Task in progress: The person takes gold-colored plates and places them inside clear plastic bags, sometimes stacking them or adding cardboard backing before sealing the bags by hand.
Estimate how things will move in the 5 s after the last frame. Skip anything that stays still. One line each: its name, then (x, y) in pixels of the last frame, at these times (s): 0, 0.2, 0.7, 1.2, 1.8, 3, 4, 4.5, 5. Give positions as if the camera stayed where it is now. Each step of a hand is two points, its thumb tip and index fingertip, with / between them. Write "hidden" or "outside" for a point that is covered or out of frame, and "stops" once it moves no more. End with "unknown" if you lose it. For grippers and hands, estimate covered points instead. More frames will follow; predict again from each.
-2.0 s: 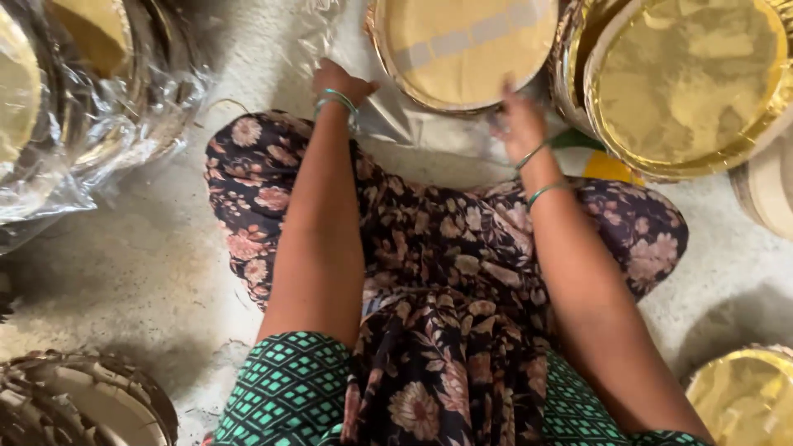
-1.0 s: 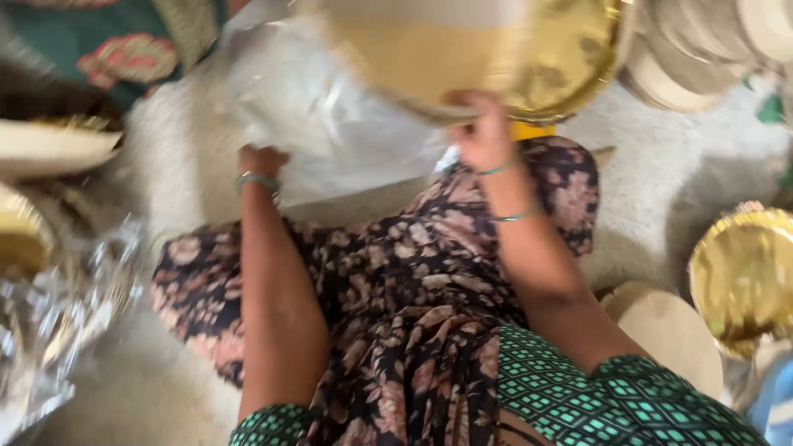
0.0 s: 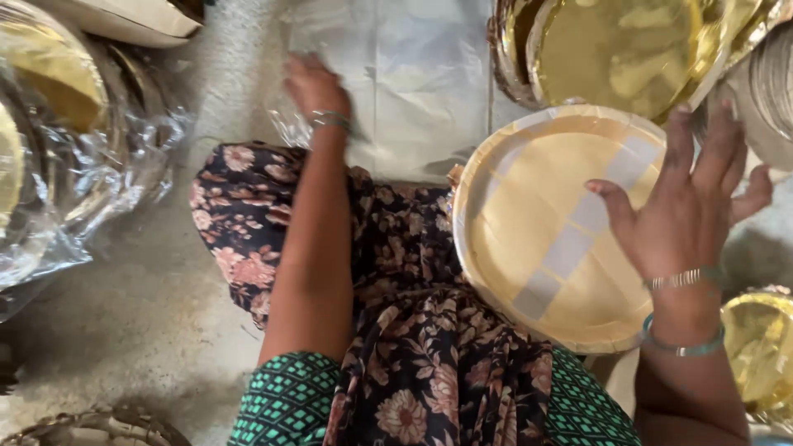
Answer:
stack of plates with tan, grey-striped face: (572, 227) (592, 236) (744, 243) (681, 230) (625, 247) (625, 247) (625, 247) (625, 247) (677, 206)
clear plastic bag: (384, 87) (369, 91) (358, 92) (352, 109) (343, 99) (313, 100) (323, 95) (297, 92) (316, 92)
left hand: (327, 84)/(316, 64) (433, 160)/(431, 111) (455, 159)/(444, 126) (384, 134)/(380, 132) (383, 113)/(368, 110) (418, 155)/(402, 157) (418, 120)/(377, 63) (378, 132)/(402, 101) (391, 131)/(415, 132)
right hand: (603, 196)/(702, 128) (655, 239)/(694, 222) (723, 312)/(728, 305) (708, 292)/(708, 287) (712, 277)/outside (409, 129)/(424, 126) (416, 93)/(414, 89) (653, 171)/(665, 122) (752, 202)/(753, 180)

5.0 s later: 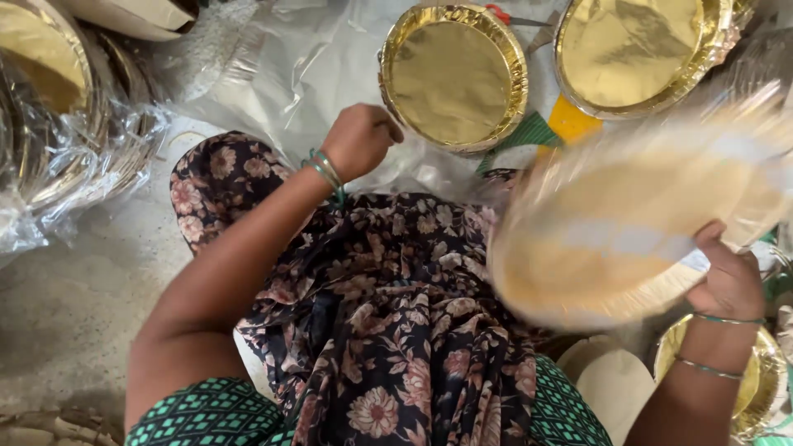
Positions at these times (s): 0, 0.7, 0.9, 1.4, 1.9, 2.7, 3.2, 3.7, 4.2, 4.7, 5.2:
stack of plates with tan, grey-striped face: (638, 221) (439, 182) (433, 197) (424, 196) (424, 198) (411, 203) (411, 203) (431, 199) (424, 206) (413, 186) (408, 191)
clear plastic bag: (316, 93) (303, 74) (311, 56) (303, 66) (321, 66) (348, 68) (354, 75) (420, 95) (432, 139) (429, 119) (415, 128)
left hand: (384, 135)/(406, 139) (358, 73)/(380, 53) (390, 146)/(390, 55) (404, 148)/(393, 32) (400, 132)/(375, 45) (260, 111)/(267, 110) (286, 154)/(289, 146) (314, 172)/(310, 185) (315, 258)/(310, 238) (299, 195)/(290, 185) (310, 287)/(301, 274)
right hand: (704, 225)/(706, 206) (502, 242)/(495, 238) (504, 246)/(546, 237) (410, 38)/(393, 12) (523, 82)/(506, 78) (503, 124)/(496, 116) (506, 127)/(495, 120) (545, 139)/(544, 141) (537, 184)/(530, 178) (516, 200)/(520, 192) (518, 222)/(518, 212)

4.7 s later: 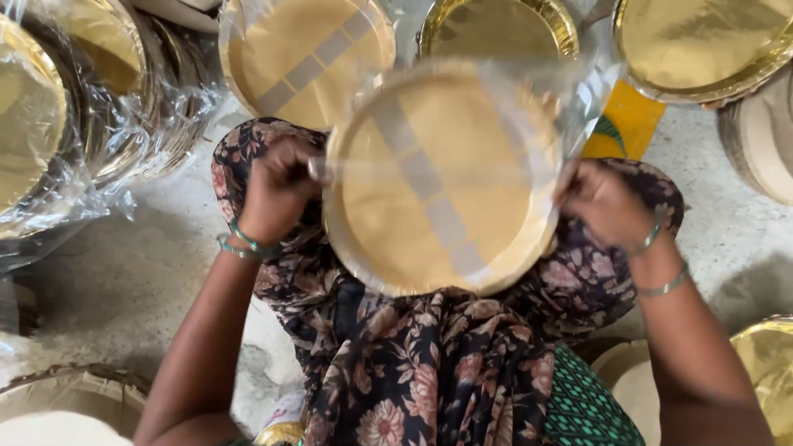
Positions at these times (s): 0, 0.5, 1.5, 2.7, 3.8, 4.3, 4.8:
stack of plates with tan, grey-striped face: (444, 180) (439, 184) (454, 153) (451, 155) (451, 147) stops
clear plastic bag: (465, 111) (450, 120) (468, 150) (464, 145) (464, 136) stops
left hand: (327, 183)/(318, 174) (333, 275)/(324, 262) (351, 145)/(345, 125) (431, 169)/(432, 162) (421, 193)/(435, 185) (421, 173)/(437, 149) (415, 180)/(425, 160)
right hand: (553, 201)/(558, 194) (554, 224)/(555, 214) (483, 176)/(474, 163) (486, 221)/(477, 212) (497, 215)/(488, 214) (487, 224)/(485, 219) (486, 222)/(479, 218)

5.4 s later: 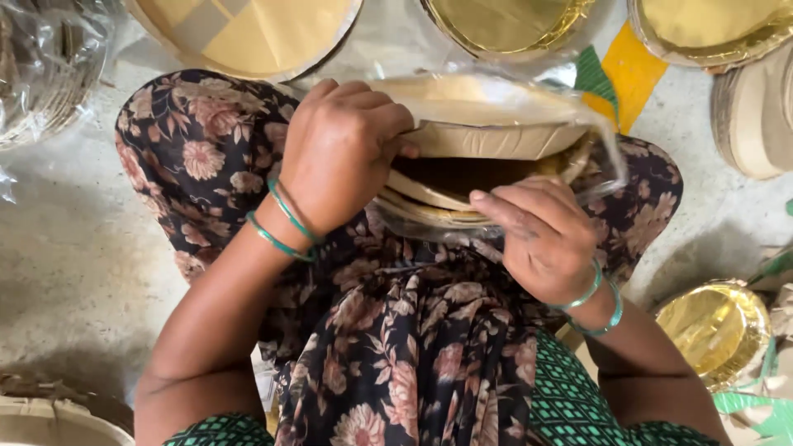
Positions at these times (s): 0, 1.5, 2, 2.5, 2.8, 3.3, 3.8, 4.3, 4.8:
stack of plates with tan, grey-striped face: (471, 149) (503, 106) (515, 110) (502, 100) (514, 79) (517, 101) (531, 145) (508, 135) (478, 129)
clear plastic bag: (489, 136) (511, 101) (531, 99) (508, 90) (516, 71) (524, 92) (540, 118) (526, 129) (487, 133)
single gold foil plate: hidden (506, 278) (522, 295) (540, 314) (512, 271) (485, 256) (542, 134) (513, 116) (480, 125)
left hand: (408, 136)/(396, 135) (429, 165)/(468, 89) (466, 126)/(464, 30) (418, 75)/(405, 67) (407, 83)/(398, 77) (414, 97)/(417, 94) (458, 123)/(459, 116) (460, 130)/(460, 127) (439, 237)/(449, 232)
right hand: (507, 193)/(473, 181) (648, 405)/(634, 372) unknown

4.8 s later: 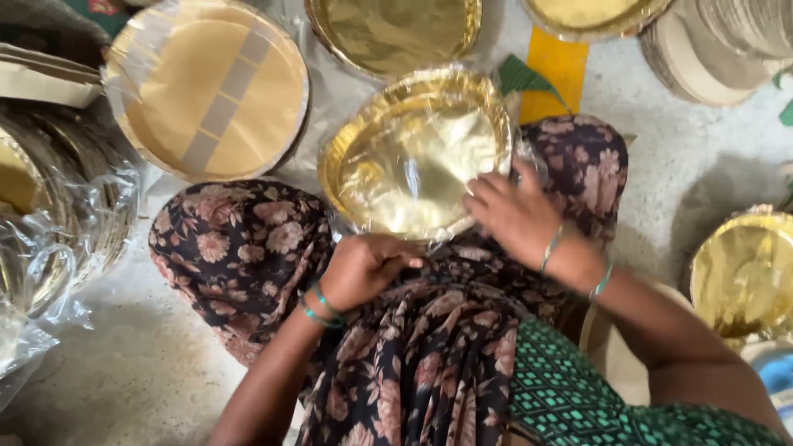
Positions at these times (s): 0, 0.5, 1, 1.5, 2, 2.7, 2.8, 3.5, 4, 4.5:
stack of plates with tan, grey-striped face: (419, 159) (392, 133) (312, 97) (371, 183) (187, 303) outside outside hidden hidden hidden
clear plastic bag: (428, 159) (402, 131) (310, 81) (385, 179) (161, 294) outside outside hidden hidden hidden
single gold foil plate: (419, 155) (390, 123) hidden hidden hidden outside outside hidden hidden hidden
clear plastic bag: hidden hidden (502, 75) (423, 220) (448, 173) (442, 205) (448, 207) (455, 207) (389, 151) (367, 186)
left hand: (414, 260)/(422, 252) (367, 186)/(375, 153) (276, 153)/(234, 115) (339, 249)/(280, 182) (172, 372)/(70, 348) outside outside (511, 313)/(473, 179) (291, 105)/(307, 111) (272, 82)/(297, 103)
right hand: (483, 222)/(456, 193) (487, 104)/(484, 93) (402, 155)/(461, 47) (408, 201)/(404, 97) (458, 97)/(445, 90) (428, 162)/(431, 155) (453, 168)/(439, 157) (499, 17)/(510, 34) (516, 24)/(526, 36) (428, 54)/(433, 20)

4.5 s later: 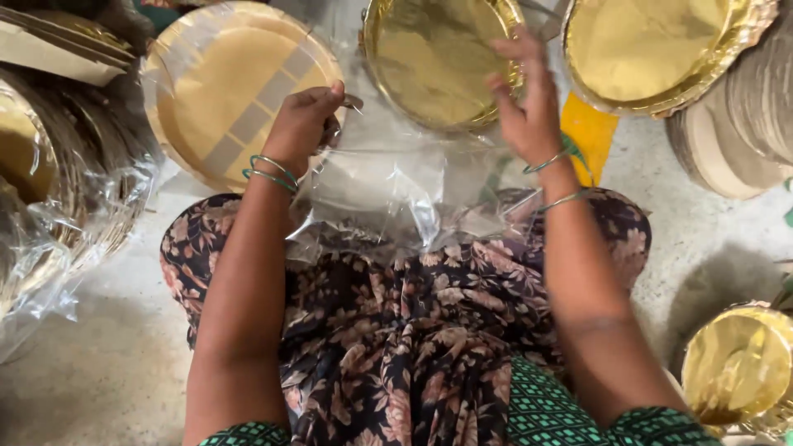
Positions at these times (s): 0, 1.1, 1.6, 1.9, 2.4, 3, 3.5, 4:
clear plastic bag: (409, 192) (435, 144) (485, 130) (481, 126) (432, 155) (426, 148) (412, 149) (412, 137)
left hand: (338, 80)/(355, 102) (347, 138)/(350, 94) (381, 126)/(373, 148) (387, 131)/(395, 129) (390, 130)/(381, 93) (393, 125)/(380, 109) (384, 121)/(383, 96) (311, 107)/(302, 80)
right hand: (488, 77)/(502, 47) (561, 18)/(554, 19) (589, 14)/(585, 16) (590, 13)/(594, 16) (397, 124)/(400, 98) (392, 134)/(398, 119) (419, 115)/(417, 114) (502, 57)/(494, 64)

